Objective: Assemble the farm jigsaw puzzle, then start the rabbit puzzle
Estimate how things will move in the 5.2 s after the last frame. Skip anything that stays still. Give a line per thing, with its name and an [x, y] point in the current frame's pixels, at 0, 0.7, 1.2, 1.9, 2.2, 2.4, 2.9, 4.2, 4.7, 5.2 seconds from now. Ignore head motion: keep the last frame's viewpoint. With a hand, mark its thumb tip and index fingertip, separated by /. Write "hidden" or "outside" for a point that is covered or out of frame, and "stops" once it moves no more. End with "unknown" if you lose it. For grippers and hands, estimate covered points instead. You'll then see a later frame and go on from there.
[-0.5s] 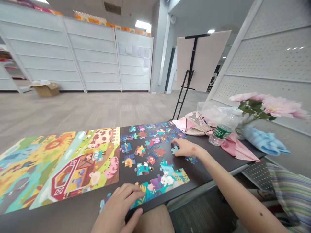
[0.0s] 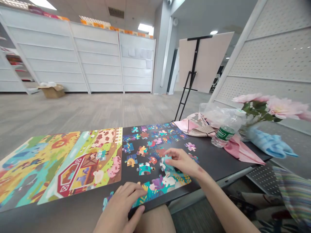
light blue puzzle piece: [167, 162] [153, 169] [148, 171] [158, 167] [159, 167] [159, 168] [160, 170] hidden hidden [159, 170]
teal puzzle piece with white rabbit ears: [145, 169] [145, 169] [145, 169] [145, 169] [145, 169] [145, 169] [145, 169] [144, 169] [152, 170] [149, 176]
right hand: [165, 160]/[164, 157] [153, 168]/[150, 162] [148, 171]/[143, 165] [157, 163]/[153, 162] [158, 163]/[154, 163] [158, 165]/[154, 164] [158, 168]/[155, 166] [148, 175]/[142, 165] [153, 167]/[150, 163] [151, 173]/[151, 170]

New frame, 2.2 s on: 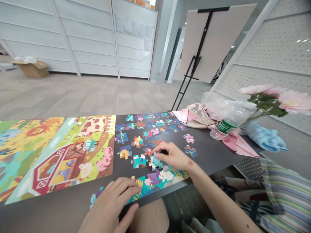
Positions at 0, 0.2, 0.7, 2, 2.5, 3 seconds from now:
teal puzzle piece with white rabbit ears: [139, 161] [139, 161] [139, 161] [139, 161] [149, 163] [144, 168]
right hand: [154, 156]/[151, 155] [155, 158]/[150, 157] [154, 160]/[151, 158] [144, 167]/[137, 157] [149, 161]/[146, 156] [147, 165]/[147, 163]

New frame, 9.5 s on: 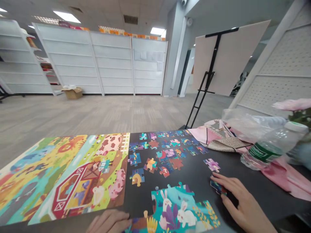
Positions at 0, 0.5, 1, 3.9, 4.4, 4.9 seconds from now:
dark purple puzzle piece: [143, 146] [143, 146] [142, 147] [193, 192] [192, 192] [192, 189]
blue and brown puzzle piece: [217, 188] hidden hidden [216, 181] stops
right hand: [219, 192]/[211, 180] [189, 165]/[186, 167] [138, 153]/[137, 148] [202, 200]/[195, 194] [200, 198]/[196, 199] [201, 196]/[199, 200]

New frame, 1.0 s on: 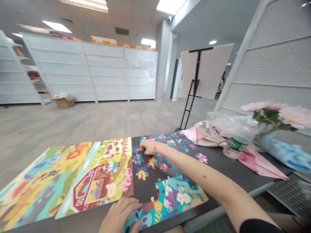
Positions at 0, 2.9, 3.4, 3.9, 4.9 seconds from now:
dark purple puzzle piece: [143, 148] [187, 179] [186, 178] stops
right hand: [139, 154]/[138, 149] [194, 183]/[189, 179] [192, 182]/[189, 183] [193, 180]/[192, 183] [179, 154]/[174, 152]

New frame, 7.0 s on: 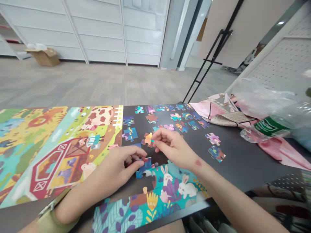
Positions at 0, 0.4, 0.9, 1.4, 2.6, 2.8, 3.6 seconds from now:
dark blue puzzle piece: [144, 168] [160, 158] [156, 159] [157, 158] [158, 160] [154, 159] [147, 124]
left hand: [143, 161]/[148, 160] [158, 151]/[163, 151] [155, 153]/[160, 153] [154, 152]/[159, 155] [156, 154]/[162, 152] [154, 160]/[159, 155] [185, 198]/[186, 193]
right hand: [155, 142]/[153, 142] [162, 133]/[161, 129] [161, 133]/[158, 130] [159, 135]/[157, 131] [159, 130]/[157, 138] [163, 152]/[153, 150] [151, 125]/[148, 120]

